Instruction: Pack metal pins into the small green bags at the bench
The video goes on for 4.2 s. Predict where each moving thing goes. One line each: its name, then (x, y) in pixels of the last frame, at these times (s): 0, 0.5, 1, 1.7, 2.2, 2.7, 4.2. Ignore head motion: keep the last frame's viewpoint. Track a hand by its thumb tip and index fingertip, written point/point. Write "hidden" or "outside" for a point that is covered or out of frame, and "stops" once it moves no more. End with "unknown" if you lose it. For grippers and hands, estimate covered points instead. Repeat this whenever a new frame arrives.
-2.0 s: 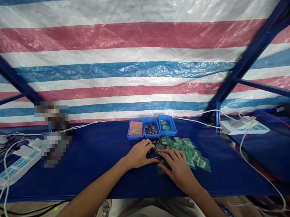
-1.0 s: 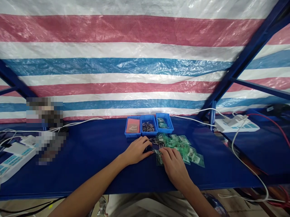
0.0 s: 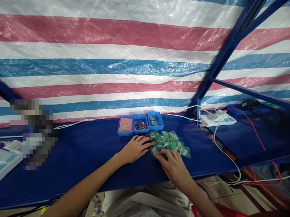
bunch of metal pins: (151, 142) (153, 142) (153, 143) (156, 141) (157, 141) (155, 142) hidden
left hand: (149, 150)/(154, 145) (150, 150)/(157, 143) (151, 148)/(154, 139) (158, 151)/(161, 139) (162, 149)/(160, 138) (157, 149)/(157, 140) (161, 153)/(161, 141)
right hand: (164, 159)/(155, 154) (170, 154)/(168, 149) (165, 143)/(165, 141) (167, 136)/(166, 137) (166, 137)/(166, 137) (162, 137)/(159, 135) (162, 134)/(162, 135)

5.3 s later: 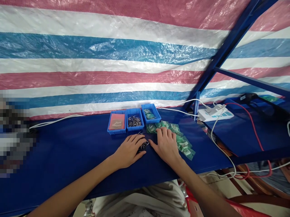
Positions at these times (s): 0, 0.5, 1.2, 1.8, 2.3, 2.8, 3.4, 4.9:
bunch of metal pins: (144, 145) (144, 145) (142, 143) (143, 143) (136, 143) (135, 142) (135, 144) (133, 143)
small green bag: hidden hidden (154, 143) (155, 143) (152, 140) (150, 137) hidden hidden
left hand: (146, 152)/(148, 141) (147, 149)/(148, 137) (143, 150)/(145, 144) (143, 149)/(145, 145) (138, 149)/(138, 146) (135, 150)/(140, 143) (137, 152)/(141, 142) (132, 141)/(133, 138)
right hand: (150, 137)/(154, 130) (153, 138)/(154, 132) (153, 144)/(154, 139) (152, 148)/(153, 145) (144, 140)/(142, 138) (146, 139)/(147, 140) (149, 124)/(147, 120) (140, 128)/(140, 123)

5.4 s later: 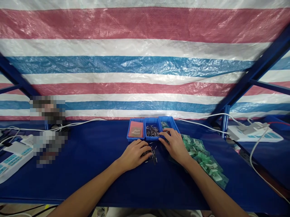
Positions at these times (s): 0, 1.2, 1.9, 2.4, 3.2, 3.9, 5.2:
left hand: (152, 154)/(152, 150) (152, 155)/(153, 150) (152, 156)/(152, 150) (152, 156)/(153, 150) (152, 157)/(153, 150) (154, 163)/(154, 150) (154, 160)/(153, 149)
right hand: (160, 138)/(159, 134) (160, 139)/(160, 137) (160, 139)/(160, 137) (161, 139)/(160, 137) (161, 139)/(160, 136) (155, 152)/(154, 142) (153, 154)/(158, 151)

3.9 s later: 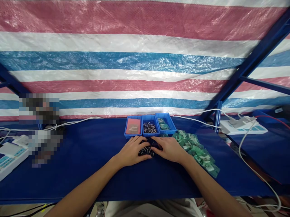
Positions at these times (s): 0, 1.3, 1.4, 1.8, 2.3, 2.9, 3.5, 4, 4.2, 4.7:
left hand: (152, 158)/(151, 146) (151, 155)/(151, 145) (151, 156)/(151, 145) (151, 155)/(150, 145) (150, 154)/(150, 145) stops
right hand: (152, 148)/(151, 139) (150, 150)/(155, 147) (150, 149)/(155, 147) (154, 150)/(154, 145) (154, 146)/(154, 148) (153, 145)/(153, 147) (153, 145)/(153, 147) (153, 146)/(153, 148) (153, 145)/(153, 148) (155, 148)/(156, 149)

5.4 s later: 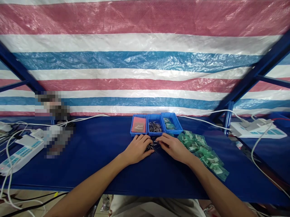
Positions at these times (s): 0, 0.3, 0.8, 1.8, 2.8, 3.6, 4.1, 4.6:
single metal pin: (156, 142) (157, 141) (157, 141) (157, 142) (163, 130) (166, 127) (165, 127) (165, 129)
right hand: (161, 142)/(155, 142) (161, 141)/(156, 142) (161, 140)/(156, 142) (161, 141)/(157, 142) (165, 133)/(163, 133) stops

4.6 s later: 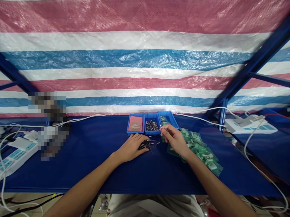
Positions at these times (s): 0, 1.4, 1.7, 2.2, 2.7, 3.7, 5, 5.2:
left hand: (149, 150)/(150, 140) (150, 150)/(150, 142) (151, 150)/(149, 143) (151, 149)/(149, 145) (151, 148)/(149, 144) (149, 143)/(149, 141) stops

